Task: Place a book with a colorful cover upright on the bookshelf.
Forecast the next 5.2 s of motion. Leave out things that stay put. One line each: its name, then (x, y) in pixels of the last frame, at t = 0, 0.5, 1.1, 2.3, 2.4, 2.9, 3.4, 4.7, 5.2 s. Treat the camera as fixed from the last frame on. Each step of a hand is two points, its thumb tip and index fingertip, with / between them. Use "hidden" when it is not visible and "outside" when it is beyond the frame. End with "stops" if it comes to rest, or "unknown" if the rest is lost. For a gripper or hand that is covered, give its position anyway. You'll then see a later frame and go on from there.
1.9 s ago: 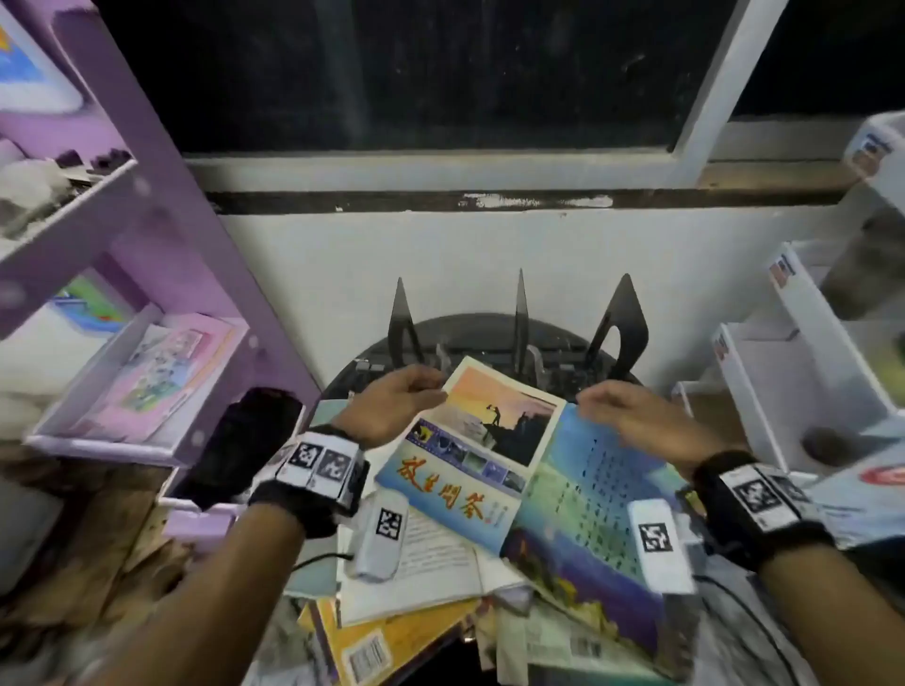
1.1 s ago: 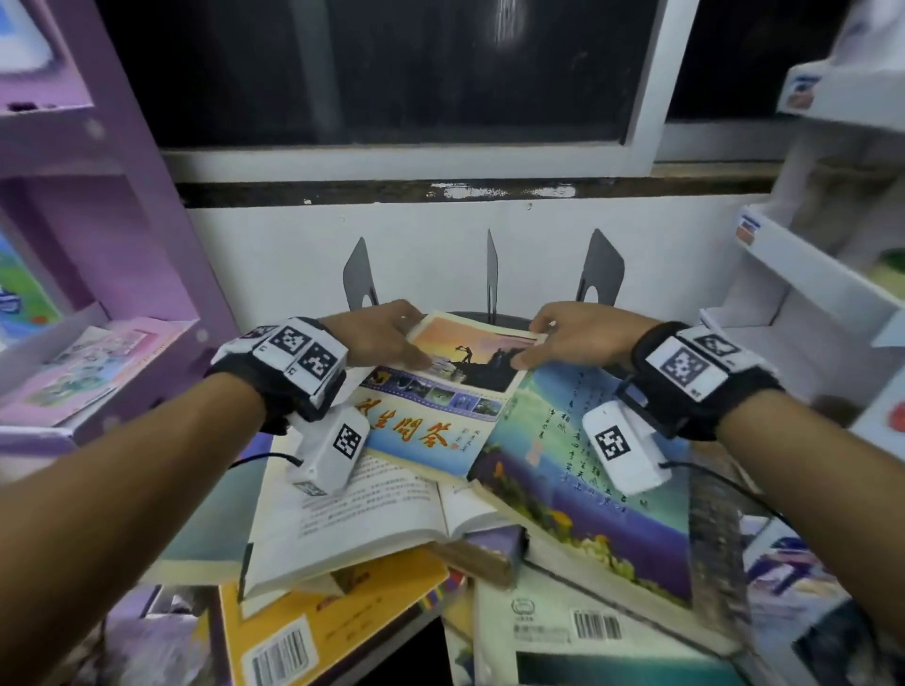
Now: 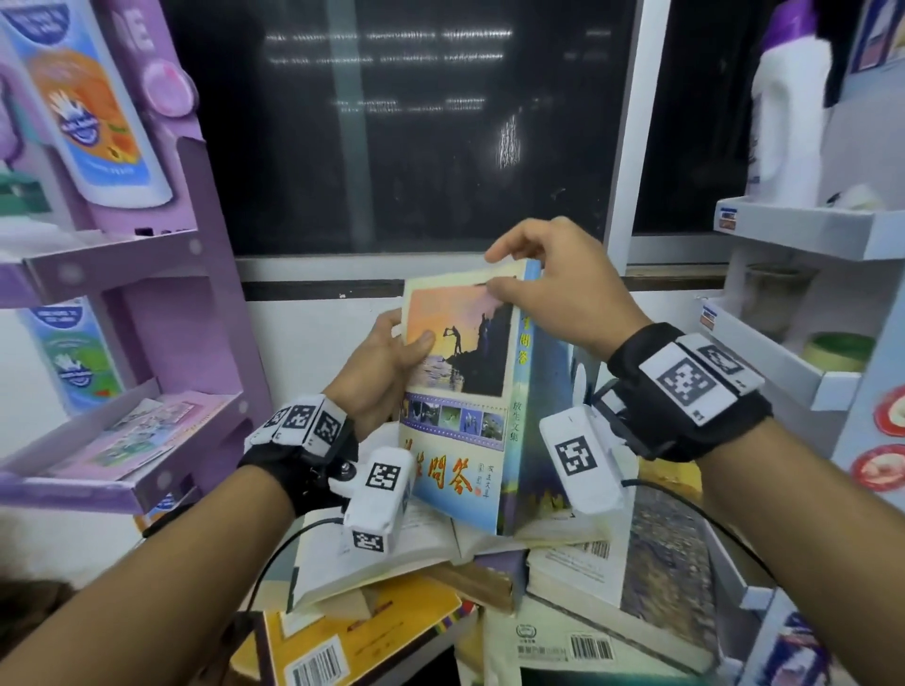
book with colorful sunset cover: (474, 396) (433, 383) (418, 386) (419, 317) (414, 312) (384, 318) (360, 333) (334, 329) (326, 330)
left hand: (433, 335)/(425, 316) (393, 322)/(385, 295) (391, 317)/(403, 294) (388, 330)/(384, 314) (387, 335)/(383, 321) (390, 343)/(390, 330) (399, 367)/(393, 326) (384, 388)/(389, 341) (383, 388)/(385, 338)
right hand: (489, 278)/(488, 256) (453, 309)/(463, 256) (435, 304)/(431, 263) (459, 267)/(454, 253) (452, 269)/(448, 254) (429, 297)/(426, 290) (389, 320)/(393, 317) (358, 345)/(378, 322) (358, 341)/(378, 322)

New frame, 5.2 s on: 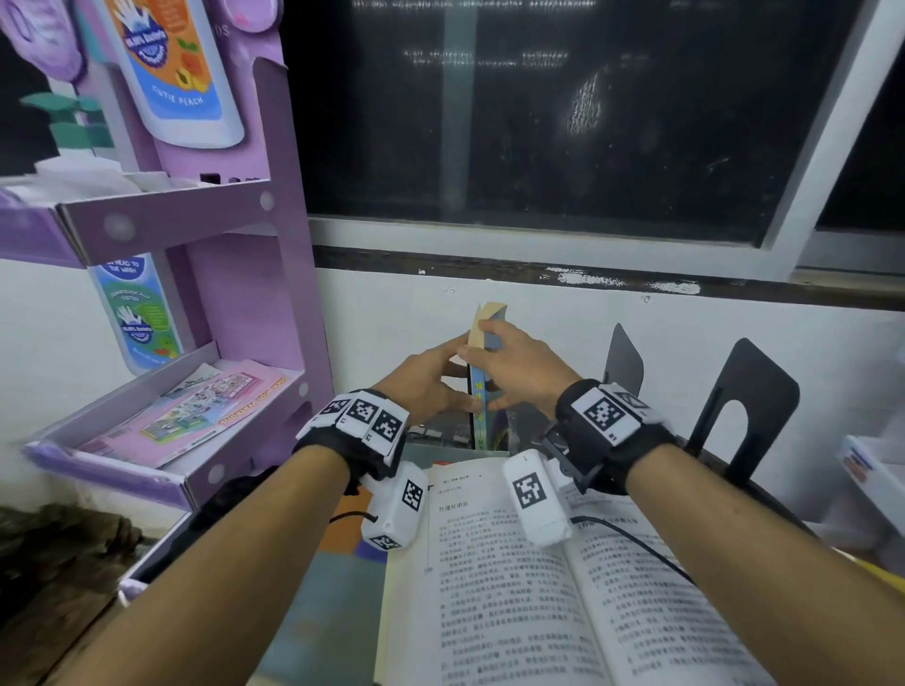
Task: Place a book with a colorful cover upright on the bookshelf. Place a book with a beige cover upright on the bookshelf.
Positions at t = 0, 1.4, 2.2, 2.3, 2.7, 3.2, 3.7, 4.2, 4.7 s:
book with colorful sunset cover: (481, 379) (541, 454) stops
beige paperback book: (573, 573) (573, 573) (573, 573) (573, 573) (570, 564) (575, 566) (591, 513) (612, 462) (642, 488)
left hand: (480, 407)/(486, 340) (470, 500)/(454, 455) (480, 533)/(427, 478) (479, 531)/(428, 478) (479, 532)/(431, 475) (494, 547)/(440, 477) (465, 493)/(414, 400) (502, 427)/(477, 341) (583, 400)/(575, 318)
right hand: (458, 346)/(480, 319) (584, 510)/(582, 485) (633, 557)/(659, 530) (632, 549)/(656, 521) (646, 547)/(697, 547) (674, 489)/(678, 415) (694, 418)/(716, 317) (704, 412)/(730, 327) (666, 429)/(707, 344)

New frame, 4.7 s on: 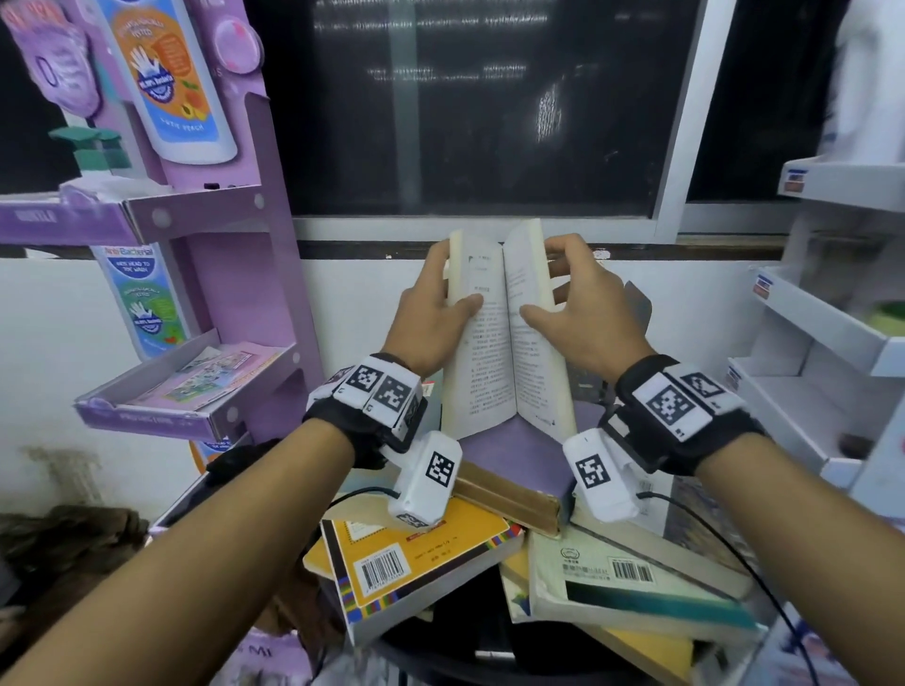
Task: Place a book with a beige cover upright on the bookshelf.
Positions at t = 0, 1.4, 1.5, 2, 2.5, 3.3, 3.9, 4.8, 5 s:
beige paperback book: (509, 337) (492, 338) (494, 331) (492, 356) (491, 372) (523, 336) (501, 298) (451, 312) (450, 314)
left hand: (476, 293)/(467, 244) (460, 300)/(459, 262) (456, 295)/(453, 259) (439, 299)/(447, 262) (440, 287)/(454, 265) (449, 258)/(454, 246) (438, 289)/(442, 283) (444, 328)/(443, 282) (445, 332)/(440, 282)
right hand: (521, 302)/(540, 251) (499, 315)/(535, 232) (502, 310)/(538, 223) (513, 301)/(509, 250) (492, 313)/(474, 254) (532, 274)/(524, 237) (512, 247)/(513, 230) (448, 282)/(457, 265) (448, 285)/(450, 278)

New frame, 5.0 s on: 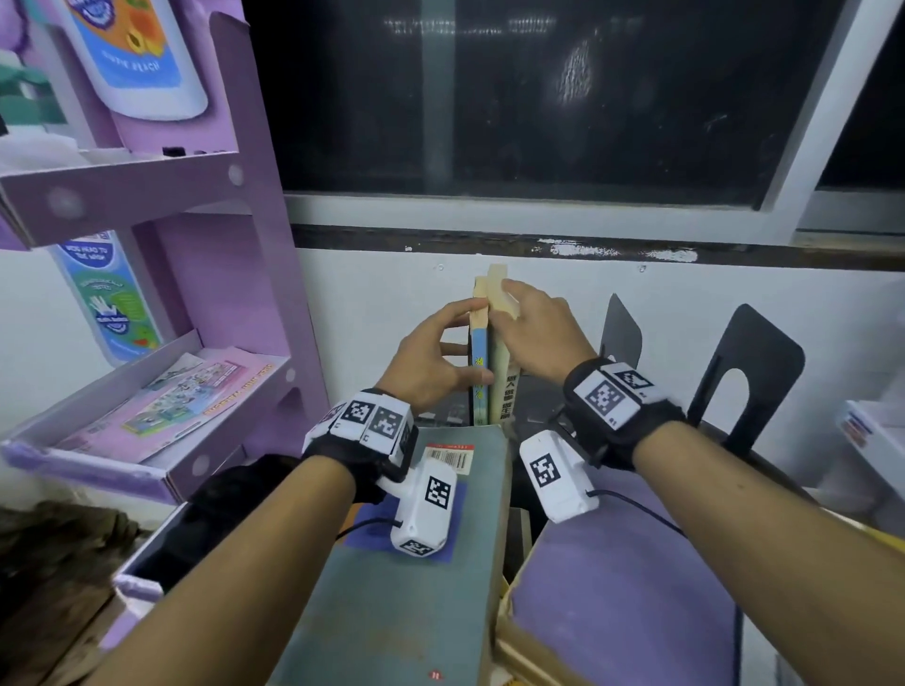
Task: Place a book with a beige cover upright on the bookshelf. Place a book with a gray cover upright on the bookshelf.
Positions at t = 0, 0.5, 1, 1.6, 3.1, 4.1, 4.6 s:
beige paperback book: (501, 354) (500, 357) (496, 359) (494, 361) (494, 429) stops
thick gray book with orange band: (407, 569) (407, 569) (407, 569) (407, 569) (407, 569) (377, 550) (387, 545)
left hand: (492, 377)/(486, 303) (495, 381)/(483, 304) (498, 383)/(482, 308) (494, 382)/(484, 309) (387, 455)/(365, 406) (345, 537)/(324, 521) (343, 537)/(323, 499)
right hand: (498, 310)/(499, 295) (486, 323)/(493, 295) (480, 333)/(490, 309) (479, 331)/(488, 307) (421, 475)/(450, 462) (393, 516)/(429, 526) (407, 531)/(439, 532)

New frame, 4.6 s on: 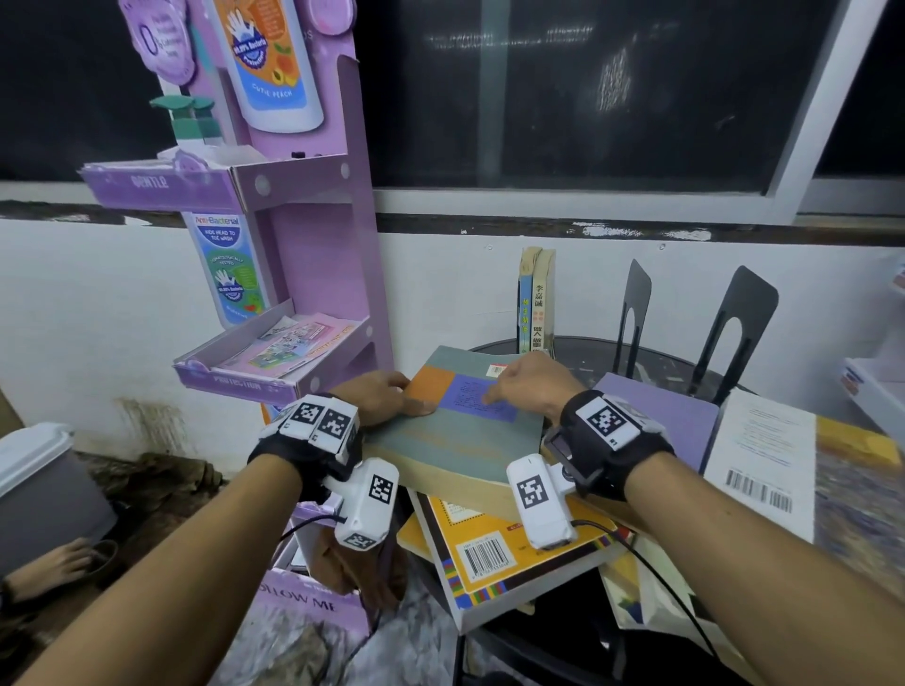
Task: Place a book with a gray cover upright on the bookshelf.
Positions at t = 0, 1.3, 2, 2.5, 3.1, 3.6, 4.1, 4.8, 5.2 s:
thick gray book with orange band: (460, 421) (450, 379) (471, 349) (465, 358) (485, 376) (535, 387) (532, 384) (522, 357) (551, 307)
left hand: (435, 404)/(414, 391) (408, 395)/(403, 356) (436, 406)/(415, 322) (446, 339)/(419, 281) (466, 341)/(476, 274) (524, 298)/(510, 236) (497, 233)/(496, 218) (497, 213)/(488, 211) (515, 151)/(516, 159)
right hand: (479, 398)/(499, 402) (494, 368)/(511, 304) (481, 333)/(534, 278) (459, 309)/(514, 271) (501, 254)/(491, 271) (515, 261)/(512, 277) (525, 268)/(540, 291) (504, 295)/(521, 246) (561, 233)/(556, 200)

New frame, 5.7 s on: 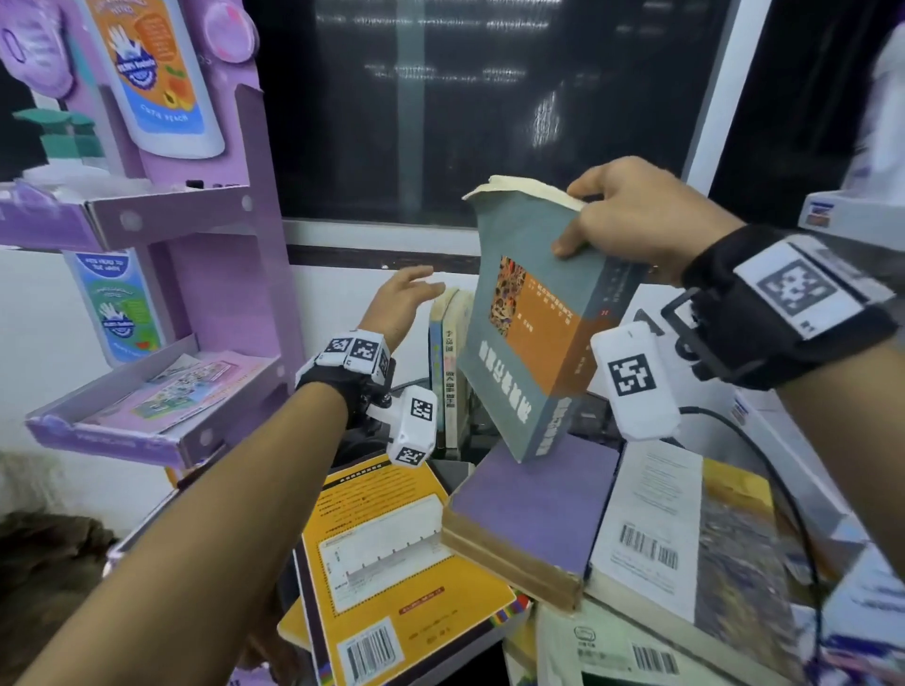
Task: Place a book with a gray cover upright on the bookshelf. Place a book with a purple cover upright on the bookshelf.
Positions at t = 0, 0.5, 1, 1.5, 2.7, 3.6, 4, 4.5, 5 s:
thick gray book with orange band: (540, 322) (537, 308) (496, 335) (484, 351) (471, 367) stops
left hand: (441, 285)/(437, 270) (456, 315)/(456, 300) (455, 315)/(456, 301) (466, 312)/(469, 299) (461, 367)/(454, 304) (461, 366)/(451, 315) (456, 365)/(449, 310) (452, 359)/(443, 314) (497, 405)/(471, 364)
right hand: (549, 247)/(558, 228) (552, 242)/(562, 232) (497, 277)/(509, 269) (477, 302)/(485, 299) (444, 316)/(462, 303) (452, 336)/(471, 292) (459, 338)/(476, 288) (493, 340)/(498, 327) (536, 421)/(558, 413)

